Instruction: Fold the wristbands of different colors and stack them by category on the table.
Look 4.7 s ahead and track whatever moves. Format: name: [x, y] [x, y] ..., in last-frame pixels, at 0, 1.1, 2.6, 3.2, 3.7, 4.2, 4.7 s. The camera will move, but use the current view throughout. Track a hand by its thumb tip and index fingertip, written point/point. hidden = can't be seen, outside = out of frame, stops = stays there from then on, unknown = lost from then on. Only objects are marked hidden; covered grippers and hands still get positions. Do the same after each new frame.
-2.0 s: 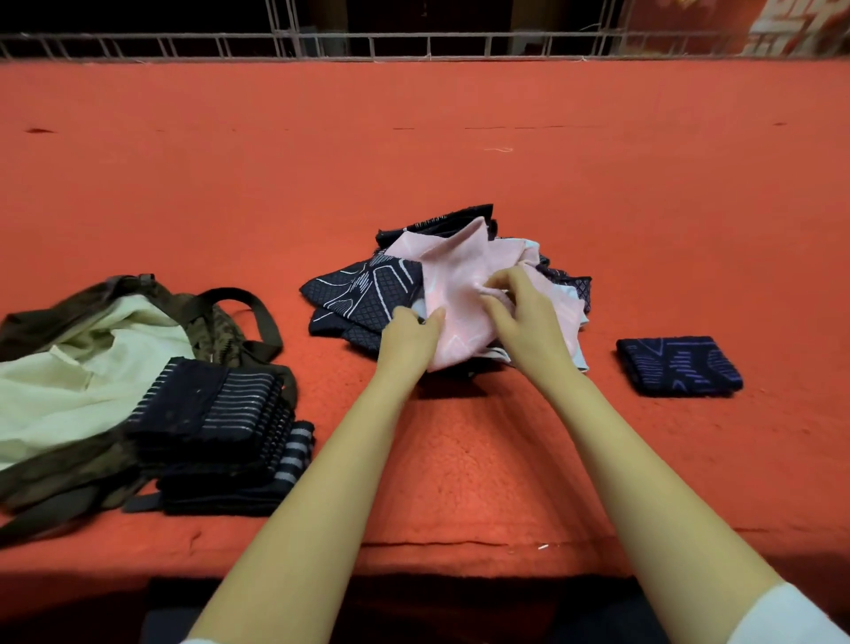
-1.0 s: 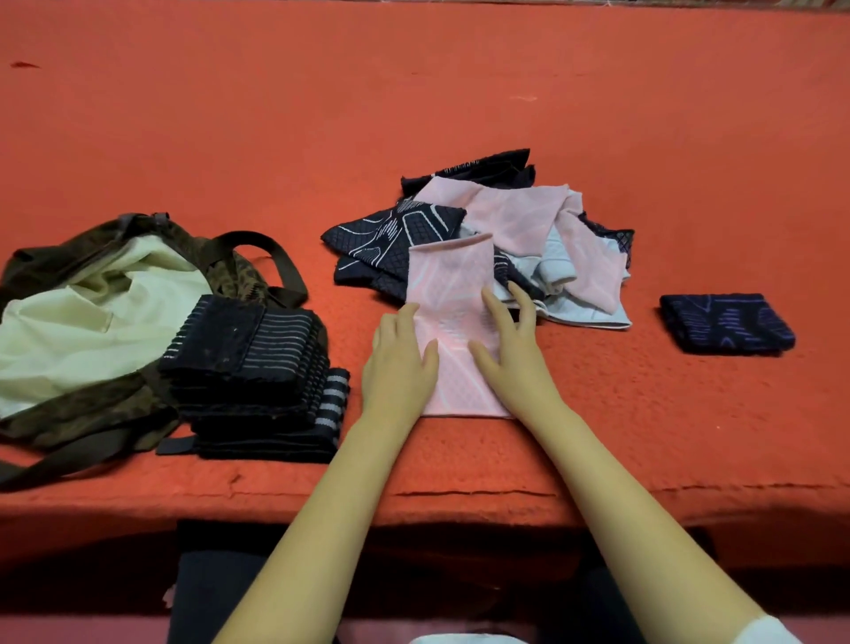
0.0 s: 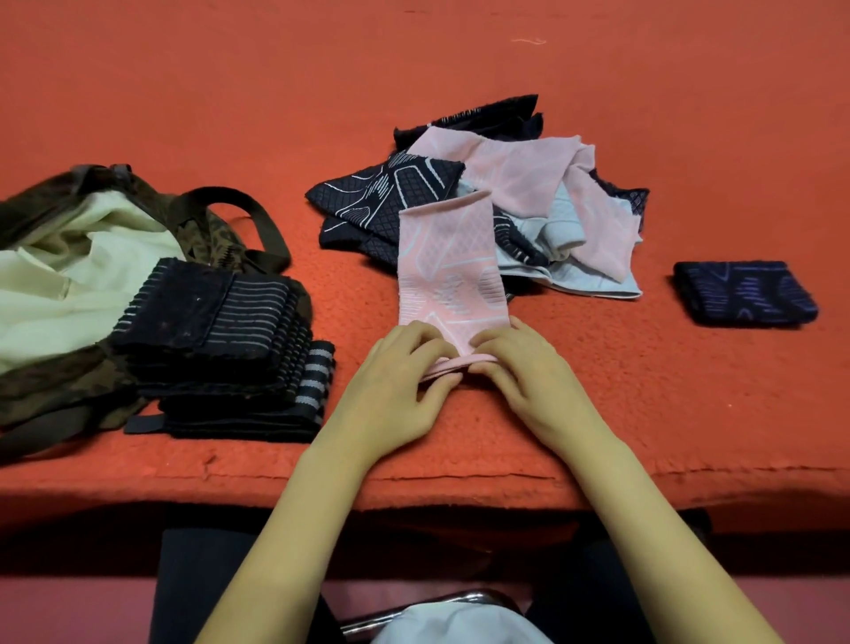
pink patterned wristband: [452, 289] [475, 313] [467, 339] [469, 330] [465, 329] [465, 329] [578, 324]
left hand: [457, 370]/[455, 360] [473, 348]/[469, 321] [439, 340]/[408, 302] [450, 346]/[432, 328] [443, 334]/[431, 309] [430, 342]/[428, 296] [563, 339]/[550, 290]
right hand: [472, 359]/[474, 356] [488, 320]/[503, 320] [492, 338]/[510, 310] [500, 340]/[501, 314] [496, 338]/[496, 308] [501, 336]/[492, 302] [632, 323]/[614, 290]

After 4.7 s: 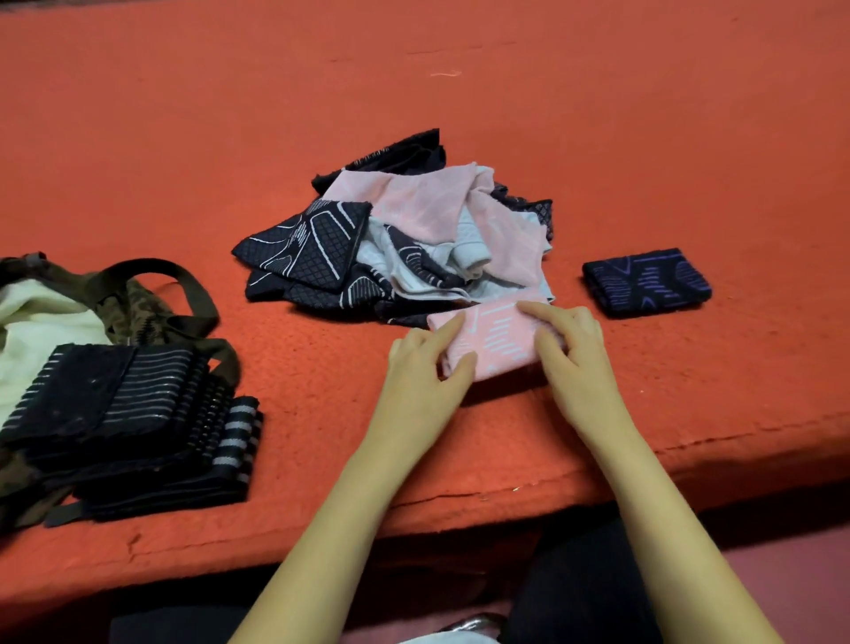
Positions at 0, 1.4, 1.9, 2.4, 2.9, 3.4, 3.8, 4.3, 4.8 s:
pink patterned wristband: [494, 337] [654, 340] [700, 332] stops
pink patterned wristband: [409, 199] [409, 199] [402, 190] [388, 190] [424, 236] [381, 351] [376, 358] [367, 355] [393, 365]
left hand: [472, 356]/[461, 311] [641, 314]/[628, 294] [410, 215]/[400, 204] [402, 209]/[387, 192] [388, 215]/[384, 183] [346, 365]/[340, 351] [375, 428]/[364, 425] [371, 426]/[361, 433] [356, 378]/[345, 385]
right hand: [537, 330]/[517, 301] [698, 316]/[699, 296] [437, 192]/[420, 183] [417, 175]/[401, 151] [444, 191]/[419, 159] [409, 366]/[399, 348] [411, 407]/[403, 404] [389, 432]/[403, 417] [412, 373]/[437, 383]

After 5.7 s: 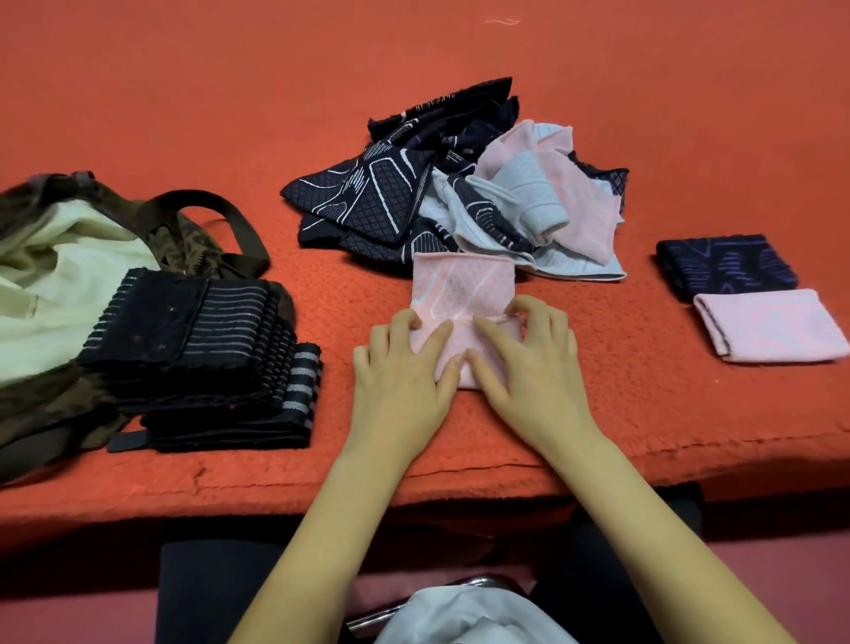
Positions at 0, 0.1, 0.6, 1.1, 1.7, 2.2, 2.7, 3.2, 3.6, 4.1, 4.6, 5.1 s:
pink patterned wristband: [464, 319] [464, 321] [461, 323] [454, 339] [458, 328] [455, 328] [455, 325] [646, 326] [754, 311] [741, 317] [774, 316] [774, 316]
pink patterned wristband: [578, 202] [578, 202] [578, 202] [578, 202] [578, 202] [578, 202] [578, 202] [578, 202] [578, 202] [578, 202] [578, 202] [544, 190]
left hand: [453, 357]/[441, 332] [441, 355]/[442, 330] [453, 384]/[440, 330] [427, 354]/[416, 348] [414, 318]/[408, 288] [438, 328]/[418, 293] [439, 337]/[431, 290] [654, 353]/[632, 288] [763, 329]/[737, 273] [741, 319]/[714, 276] [597, 234]/[585, 216] [521, 218]/[506, 211]
right hand: [478, 348]/[484, 318] [491, 348]/[493, 324] [487, 345]/[483, 331] [486, 364]/[482, 350] [488, 338]/[496, 284] [478, 324]/[481, 286] [481, 328]/[481, 285] [692, 338]/[687, 290] [824, 329]/[805, 287] [799, 319]/[792, 292] [689, 253]/[686, 237] [555, 177]/[557, 161]

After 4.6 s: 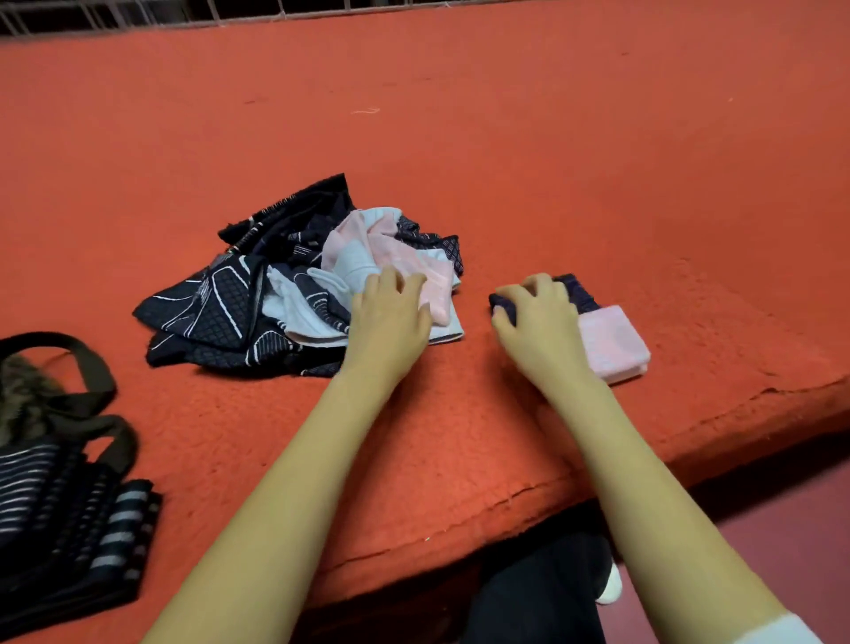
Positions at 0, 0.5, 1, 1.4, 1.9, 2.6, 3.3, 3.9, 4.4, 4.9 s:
pink patterned wristband: [414, 266] [387, 267] [370, 246] [309, 348] [289, 410] [261, 408] [289, 407] [294, 399] stops
left hand: [420, 304]/[413, 288] [356, 301]/[351, 293] [330, 266]/[314, 242] [276, 347]/[246, 297] [264, 445]/[250, 423] [272, 493]/[260, 501] [259, 433]/[243, 450] [283, 446]/[283, 417] [290, 445]/[284, 416] [253, 445]/[271, 413]
right hand: [502, 306]/[501, 290] [389, 255]/[390, 239] [366, 220]/[371, 203] [313, 329]/[304, 279] [316, 436]/[306, 410] [281, 497]/[292, 483] [305, 419]/[324, 414] [304, 403]/[326, 395] [312, 432]/[315, 411] [318, 427]/[315, 402]

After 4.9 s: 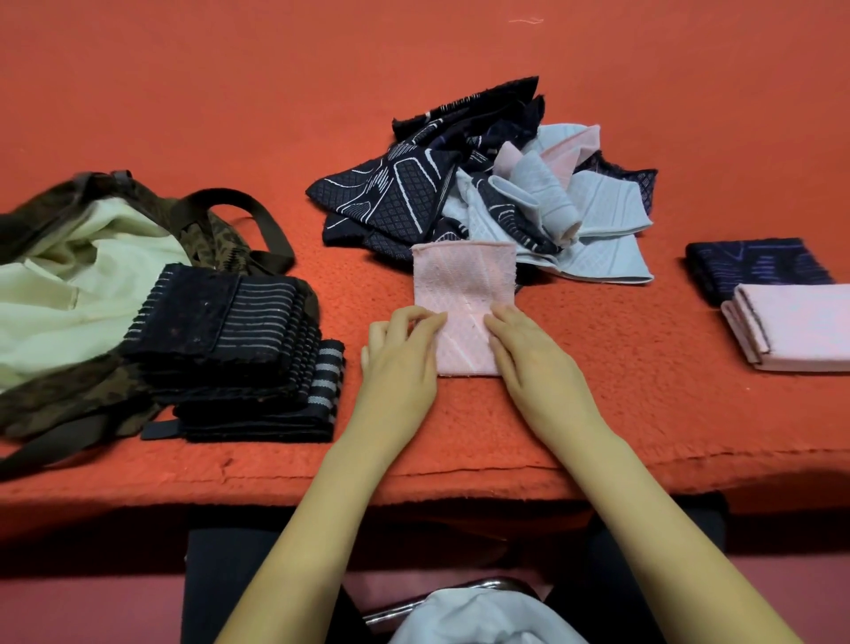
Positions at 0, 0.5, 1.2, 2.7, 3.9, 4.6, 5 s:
pink patterned wristband: [465, 309] [461, 310] [474, 345] [478, 331] [820, 312] stops
left hand: [431, 339]/[443, 314] [456, 388]/[465, 331] [452, 330]/[426, 311] [450, 343]/[452, 297] [782, 308]/[770, 274] [743, 283]/[709, 266] [515, 231]/[493, 238]
right hand: [491, 338]/[484, 314] [502, 348]/[488, 330] [494, 333]/[519, 306] [512, 322]/[495, 289] outside/[846, 277] [812, 281]/[797, 265] [570, 211]/[561, 204]

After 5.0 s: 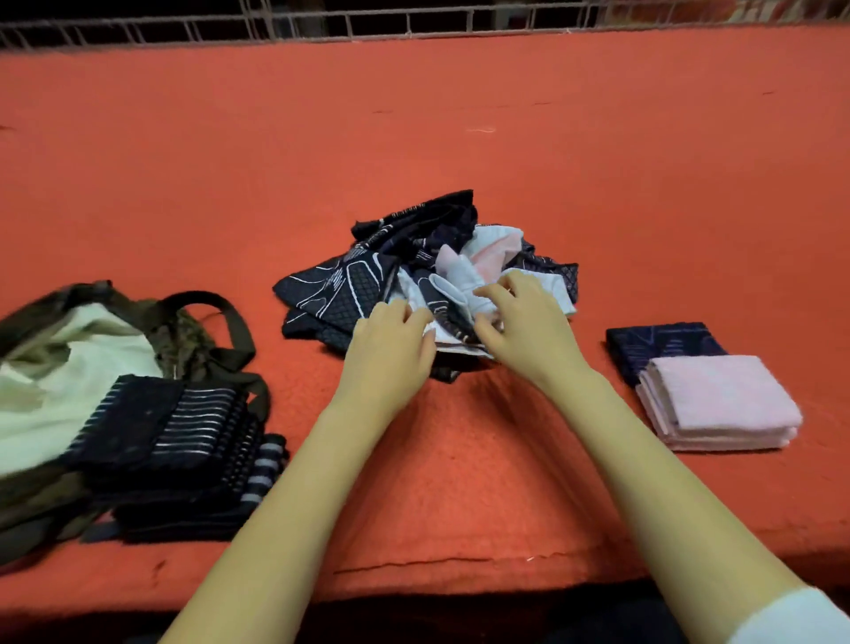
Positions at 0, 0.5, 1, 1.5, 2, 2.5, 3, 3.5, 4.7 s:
black wristband with white lines: [339, 285] [329, 283] [336, 286] [385, 349] [399, 395] [397, 397] [406, 410] [411, 394] [413, 392]
left hand: [431, 330]/[419, 333] [328, 300]/[314, 297] [325, 289]/[307, 276] [359, 355]/[346, 315] [403, 462]/[397, 445] [404, 476]/[401, 469] [393, 463]/[389, 459] [383, 397]/[365, 394] [368, 428]/[389, 395]
right hand: [478, 311]/[478, 301] [341, 253]/[343, 245] [340, 261]/[351, 243] [407, 347]/[395, 305] [429, 450]/[423, 428] [408, 470]/[409, 455] [416, 464]/[420, 463] [416, 400]/[434, 398] [448, 423]/[435, 396]

